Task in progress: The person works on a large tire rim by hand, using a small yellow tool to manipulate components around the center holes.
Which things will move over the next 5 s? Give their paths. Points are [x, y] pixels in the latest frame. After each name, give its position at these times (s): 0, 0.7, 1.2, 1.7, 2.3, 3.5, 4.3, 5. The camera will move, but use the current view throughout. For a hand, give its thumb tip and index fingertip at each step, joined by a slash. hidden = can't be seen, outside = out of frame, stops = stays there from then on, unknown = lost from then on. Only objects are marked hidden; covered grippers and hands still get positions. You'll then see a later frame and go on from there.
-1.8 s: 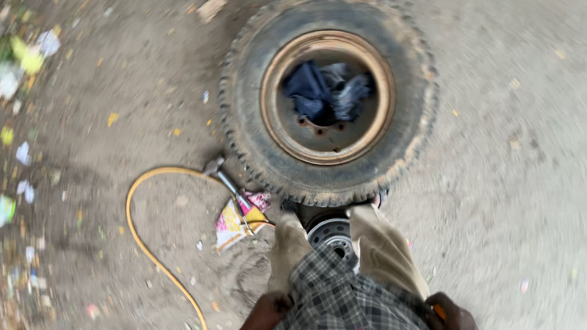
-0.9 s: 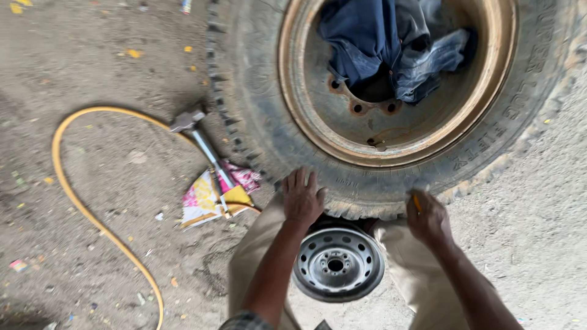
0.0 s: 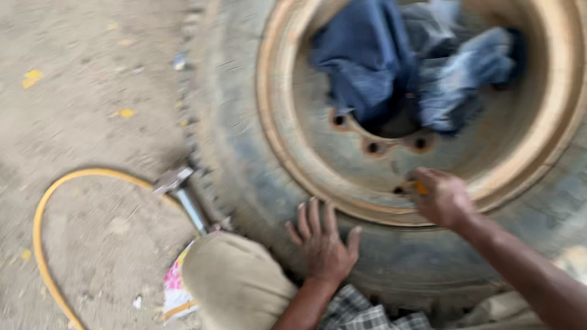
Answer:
small yellow-handled valve tool: [420, 188] [451, 169] [447, 189] [439, 180] [500, 181] [483, 185] [480, 185] [478, 187]
yellow air hose with metal chuck: [62, 181] [22, 141] [35, 118] [155, 148] [217, 115] stops
left hand: [360, 226]/[333, 201] [211, 244]/[197, 244] [155, 245]/[168, 233] [373, 246]/[375, 242] [431, 188]/[438, 172] [442, 194]/[446, 188] stops
right hand: [414, 196]/[413, 178] [433, 178]/[442, 160] [431, 189]/[440, 173] [433, 188]/[435, 172] [487, 180]/[483, 175] [462, 186]/[475, 189] [458, 187]/[472, 185] [455, 190]/[467, 187]

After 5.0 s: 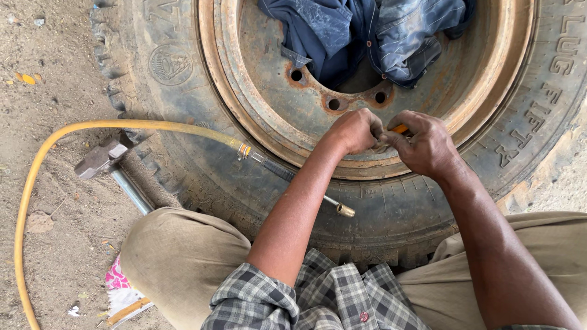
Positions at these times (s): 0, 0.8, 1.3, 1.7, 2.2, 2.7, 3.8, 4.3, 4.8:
left hand: [379, 147]/[379, 141] [378, 146]/[379, 142] [373, 145]/[380, 143] [371, 139]/[379, 141] [373, 140]/[382, 142] [348, 130]/[341, 123] [323, 116]/[318, 112] [326, 122]/[323, 115] [360, 126]/[366, 122]
right hand: [380, 138]/[391, 132] [383, 132]/[394, 138] [383, 134]/[404, 150] [388, 135]/[400, 139] [385, 137]/[393, 145] [353, 137]/[343, 132] [352, 127]/[355, 128] [345, 127]/[348, 129] [378, 132]/[375, 127]

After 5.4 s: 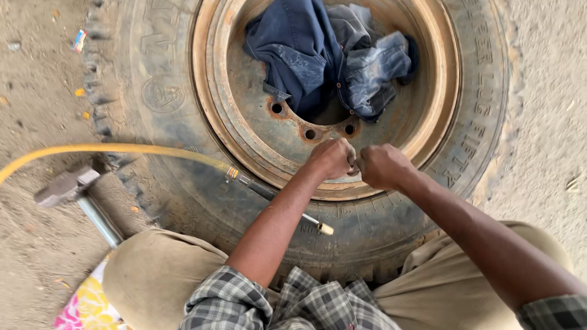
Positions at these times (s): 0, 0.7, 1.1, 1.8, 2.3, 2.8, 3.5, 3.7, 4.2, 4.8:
left hand: [350, 171]/[348, 170] [349, 164]/[349, 165] [348, 167]/[356, 168] [349, 165]/[351, 157] [345, 166]/[353, 168] [348, 166]/[348, 167] [350, 167]/[352, 163] [347, 171]/[352, 168] [350, 176]/[350, 171] [350, 180]/[347, 173]
right hand: [358, 161]/[366, 166] [352, 172]/[350, 154] [360, 155]/[374, 170] [360, 174]/[345, 160] [358, 160]/[360, 163] [352, 169]/[356, 149] [362, 169]/[352, 152] [360, 164]/[367, 145] [360, 162]/[359, 152] [359, 161]/[363, 153]

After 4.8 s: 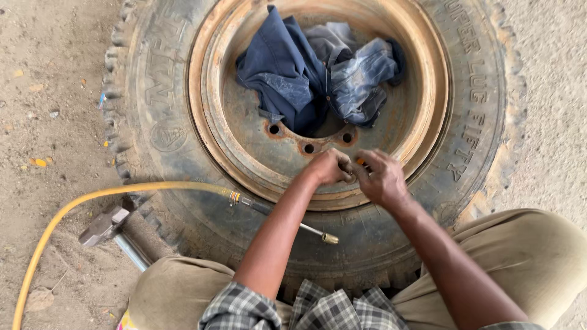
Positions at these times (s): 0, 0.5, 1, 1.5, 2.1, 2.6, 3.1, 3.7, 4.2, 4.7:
small yellow-handled valve tool: [361, 162] [364, 160] [366, 158] [369, 156] [372, 159] [372, 157] [372, 157] [373, 156] [370, 162] hidden
left hand: [352, 179]/[348, 173] [354, 176]/[352, 175] [356, 170]/[352, 167] [366, 163]/[357, 171] [354, 165]/[355, 164] [359, 166]/[361, 158] [365, 164]/[362, 161] stops
right hand: [352, 161]/[355, 152] [361, 162]/[373, 170] [357, 164]/[357, 165] [362, 155]/[360, 140] [373, 159]/[386, 163] [369, 164]/[373, 155] [367, 163]/[370, 164] [367, 165]/[361, 142] [371, 162]/[375, 162] [374, 154]/[382, 152]

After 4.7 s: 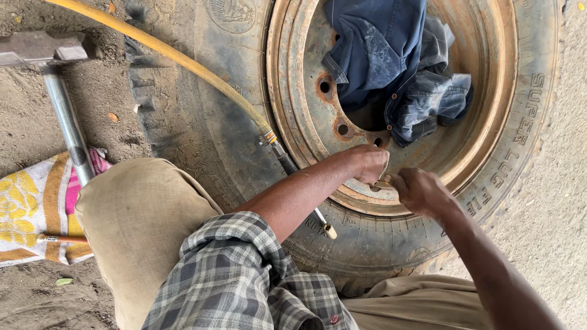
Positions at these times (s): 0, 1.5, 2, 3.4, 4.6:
left hand: [365, 177]/[362, 174] [369, 180]/[371, 172] [368, 180]/[366, 177] [368, 182]/[359, 178] [355, 189]/[358, 183]

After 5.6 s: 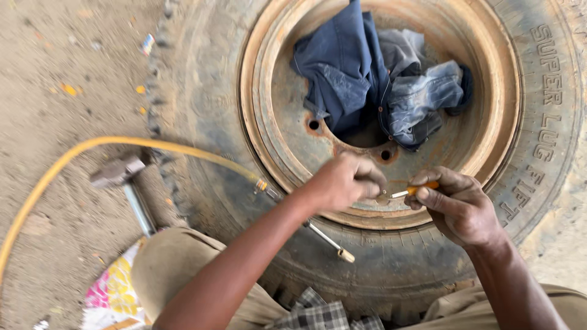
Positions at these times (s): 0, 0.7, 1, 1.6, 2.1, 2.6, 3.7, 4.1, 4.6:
small yellow-handled valve tool: [418, 189] [420, 193] [413, 192] [402, 194] [399, 192] [396, 193] [395, 183] [393, 188] [388, 195]
left hand: [375, 193]/[380, 187] [405, 213]/[413, 202] [400, 208]/[406, 197] [396, 206]/[400, 196] [388, 198]/[391, 189] [381, 193]/[385, 184] [371, 178]/[375, 176] [363, 184]/[366, 181] [334, 155]/[340, 157]
right hand: [424, 191]/[416, 185] [429, 197]/[415, 190] [423, 193]/[409, 185] [418, 189]/[398, 187] [416, 182]/[393, 199] [413, 184]/[398, 206] [402, 184]/[405, 183] [393, 195]/[397, 184] [403, 200]/[392, 188]

